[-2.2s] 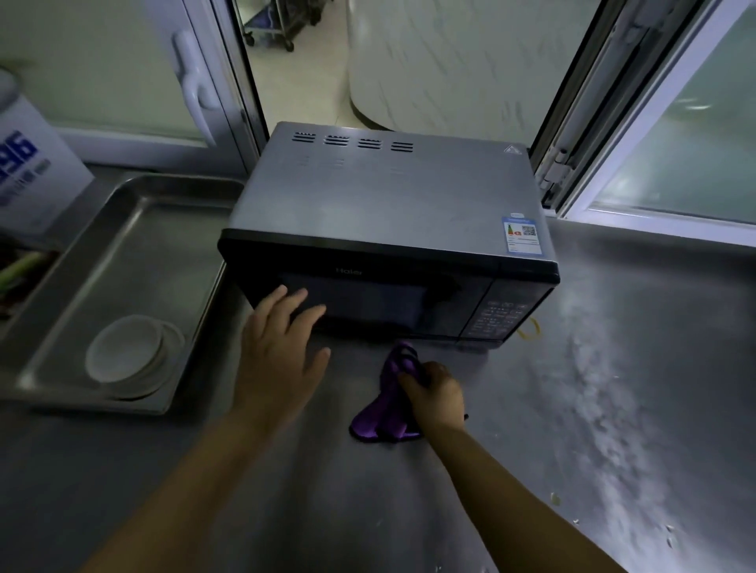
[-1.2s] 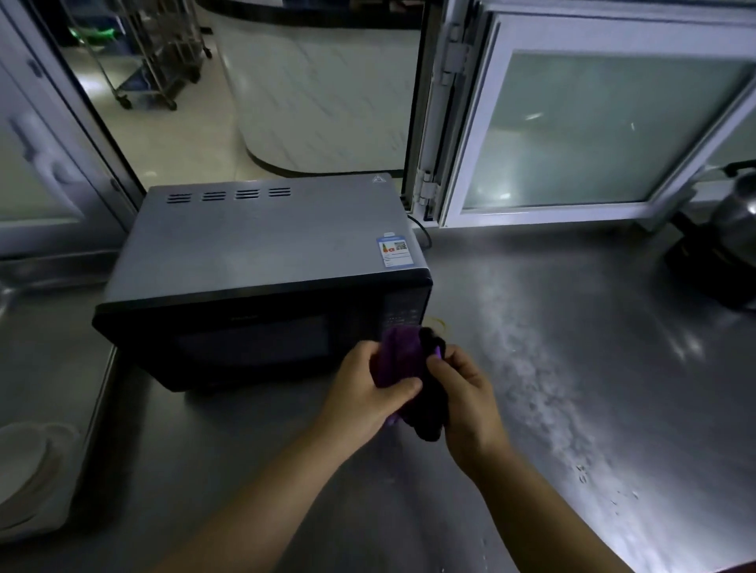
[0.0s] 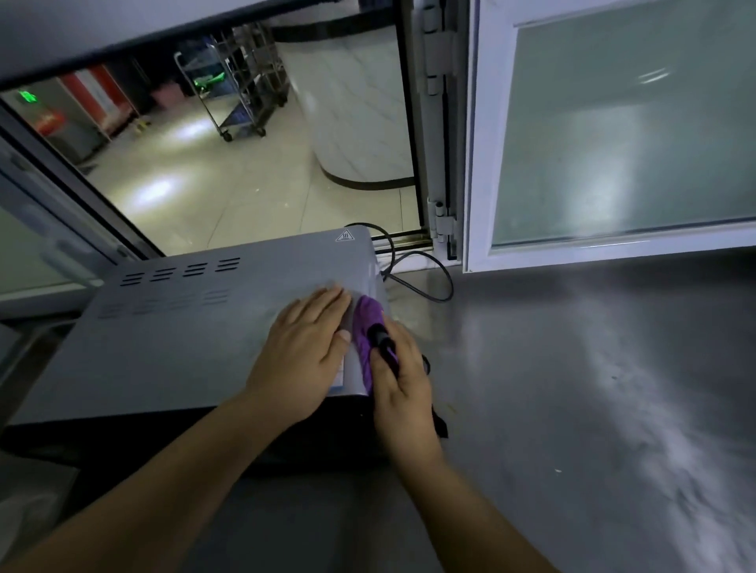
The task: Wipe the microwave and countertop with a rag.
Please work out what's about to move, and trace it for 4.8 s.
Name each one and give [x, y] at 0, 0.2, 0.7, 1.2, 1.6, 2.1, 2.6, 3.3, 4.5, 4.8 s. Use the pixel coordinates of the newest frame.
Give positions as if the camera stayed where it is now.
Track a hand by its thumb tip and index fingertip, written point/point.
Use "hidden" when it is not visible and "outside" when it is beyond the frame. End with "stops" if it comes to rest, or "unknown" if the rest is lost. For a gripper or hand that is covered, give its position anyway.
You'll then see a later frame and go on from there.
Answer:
purple rag with black trim: [373, 337] [372, 280] [377, 262] [408, 369] [392, 306] [385, 279] [399, 379] [390, 288] [379, 375] [383, 375]
left hand: [346, 326]/[346, 288] [345, 327]/[343, 290] [352, 328]/[355, 288] [358, 328]/[356, 290] [356, 330]/[355, 287] [364, 332]/[364, 293] [365, 336]/[361, 295] [360, 332]/[365, 292] [354, 328]/[359, 295] [347, 324]/[357, 295]
right hand: [372, 357]/[374, 313] [374, 295]/[370, 273] [373, 276]/[375, 256] [386, 434]/[399, 372] [387, 323]/[387, 283] [384, 282]/[388, 260] [382, 423]/[412, 357] [390, 285]/[394, 282] [375, 385]/[385, 343] [385, 388]/[385, 355]

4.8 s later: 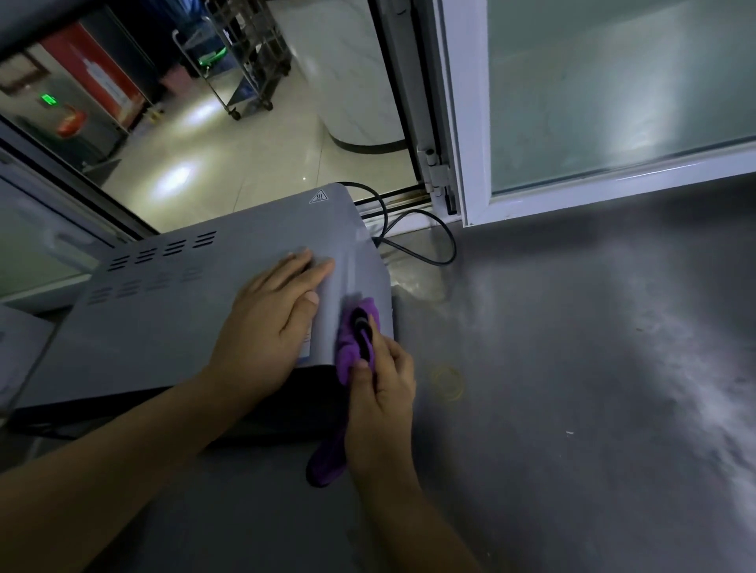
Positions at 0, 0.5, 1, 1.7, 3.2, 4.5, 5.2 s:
purple rag with black trim: [356, 343] [388, 390] [346, 286] [370, 286] [347, 206] [392, 389] [320, 389]
left hand: [310, 290]/[324, 257] [310, 293]/[324, 259] [308, 294]/[306, 254] [318, 293]/[324, 252] [317, 292]/[324, 250] [313, 295]/[322, 254] [242, 300]/[267, 276]
right hand: [355, 356]/[360, 320] [388, 363]/[393, 348] [344, 292]/[358, 253] [375, 280]/[382, 262] [354, 208]/[359, 180] [396, 350]/[396, 360] [324, 394]/[350, 346]

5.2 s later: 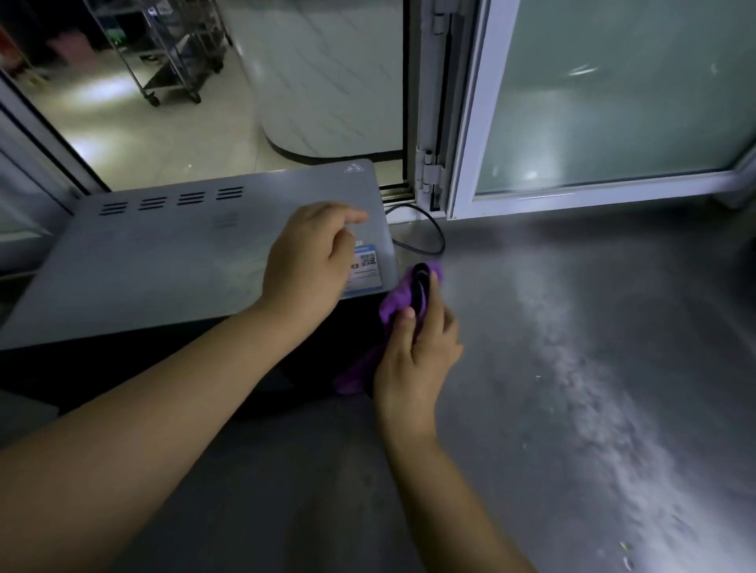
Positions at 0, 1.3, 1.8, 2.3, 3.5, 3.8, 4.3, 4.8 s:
purple rag with black trim: [402, 307] [381, 327] [245, 373] [246, 372] [331, 375] [377, 375] [209, 408] [383, 379]
left hand: [339, 228]/[358, 212] [175, 286]/[198, 253] [179, 281]/[195, 251] [172, 285]/[192, 255] [83, 367]/[139, 322] [77, 364]/[129, 325] stops
right hand: [411, 308]/[428, 273] [350, 365]/[398, 320] [213, 388]/[251, 365] [214, 394]/[266, 369] [313, 388]/[368, 382] [354, 385]/[405, 381] [187, 409]/[240, 412] [365, 382]/[386, 375]

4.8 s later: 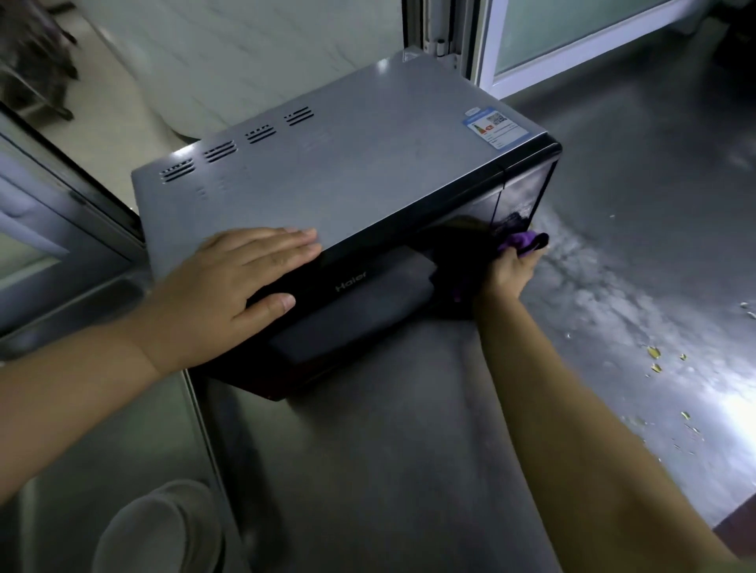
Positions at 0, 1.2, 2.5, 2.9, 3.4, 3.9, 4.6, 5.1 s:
purple rag with black trim: [517, 246] [435, 267] [291, 324] [447, 270] [322, 424] [443, 357] [554, 277] [514, 347]
left hand: [296, 290]/[318, 240] [264, 268]/[288, 256] [245, 261]/[284, 255] [266, 278]/[283, 261] [264, 275]/[283, 259] [286, 294]/[281, 262] [344, 282]/[295, 250] [336, 315]/[295, 256]
right hand: [502, 255]/[515, 244] [425, 291]/[475, 259] [290, 342]/[299, 304] [443, 305]/[456, 243] [288, 449]/[287, 418] [412, 365]/[413, 335] [526, 287]/[527, 256] [491, 354]/[487, 312]

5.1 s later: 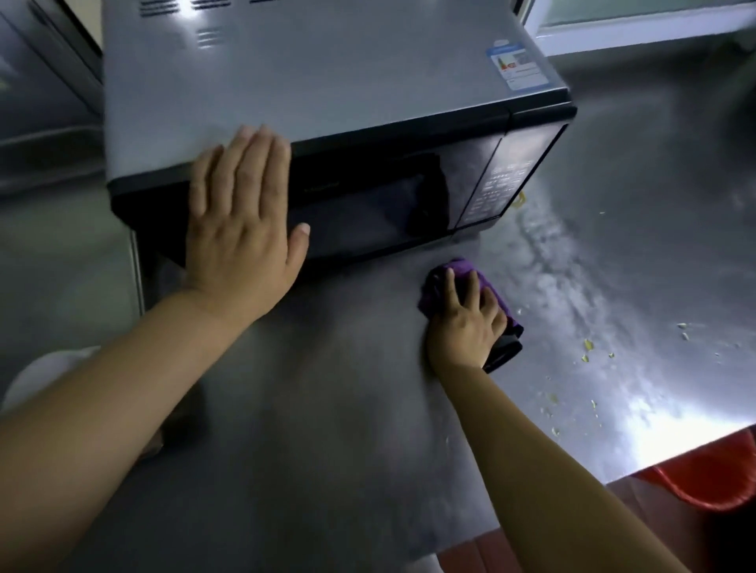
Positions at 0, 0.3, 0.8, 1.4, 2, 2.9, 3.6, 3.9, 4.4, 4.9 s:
purple rag with black trim: [468, 307] [365, 337] [270, 438] [460, 359] [596, 349] [265, 514] [478, 485] [595, 432] [715, 386] [669, 412]
left hand: [298, 215]/[267, 134] [201, 366]/[206, 323] [167, 456]/[174, 419] [346, 461]/[339, 433] [409, 473]/[399, 453] outside [433, 541]/[424, 514] [552, 492]/[533, 476] [629, 461]/[606, 452] [652, 388]/[631, 386]
right hand: [445, 309]/[453, 269] [336, 343]/[337, 296] [230, 479]/[213, 427] [432, 376]/[437, 336] [566, 358]/[582, 320] [214, 556]/[210, 499] [458, 533]/[442, 481] [576, 468]/[564, 423] [690, 401]/[685, 362] [647, 448]/[639, 405]

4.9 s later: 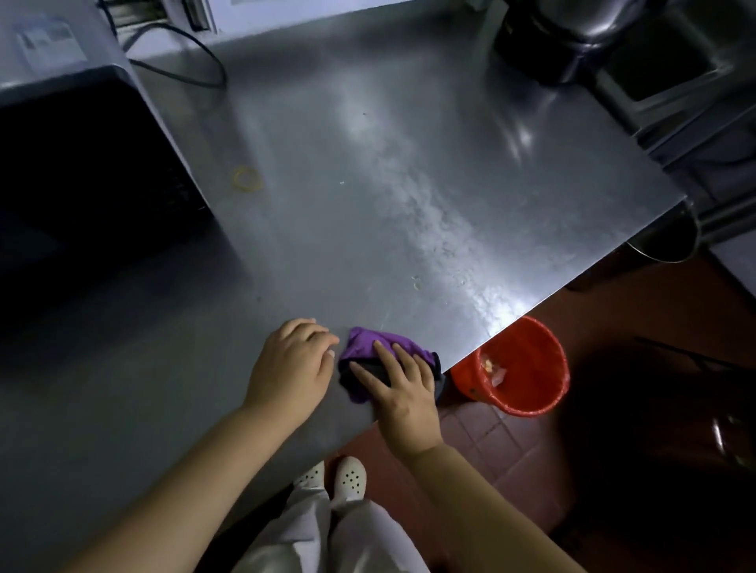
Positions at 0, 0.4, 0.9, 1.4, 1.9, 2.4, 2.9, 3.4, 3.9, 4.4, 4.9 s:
purple rag with black trim: [386, 360] [451, 303] [445, 216] [413, 253] [419, 262] [350, 121] [274, 90] [337, 183] [329, 141] [235, 103] [255, 202]
yellow rubber band: [246, 178] [246, 178] [246, 178] [246, 178] [246, 178] [246, 178] [246, 178] [246, 178] [250, 192] [246, 215] [228, 261]
left hand: [326, 349]/[329, 349] [348, 306]/[350, 307] [370, 246]/[367, 255] [359, 268]/[355, 276] [354, 254]/[353, 262] [310, 201]/[307, 190] [267, 194]/[248, 176] [250, 193]/[250, 185] [260, 210]/[259, 203] [244, 220]/[247, 216] [230, 263]/[220, 255]
right hand: [375, 398]/[355, 363] [440, 324]/[422, 301] [446, 230]/[419, 217] [413, 282]/[384, 267] [422, 280]/[391, 276] [349, 138]/[321, 125] [270, 105]/[240, 92] [339, 206]/[311, 202] [333, 165]/[299, 146] [233, 120]/[200, 106] [247, 220]/[215, 215]

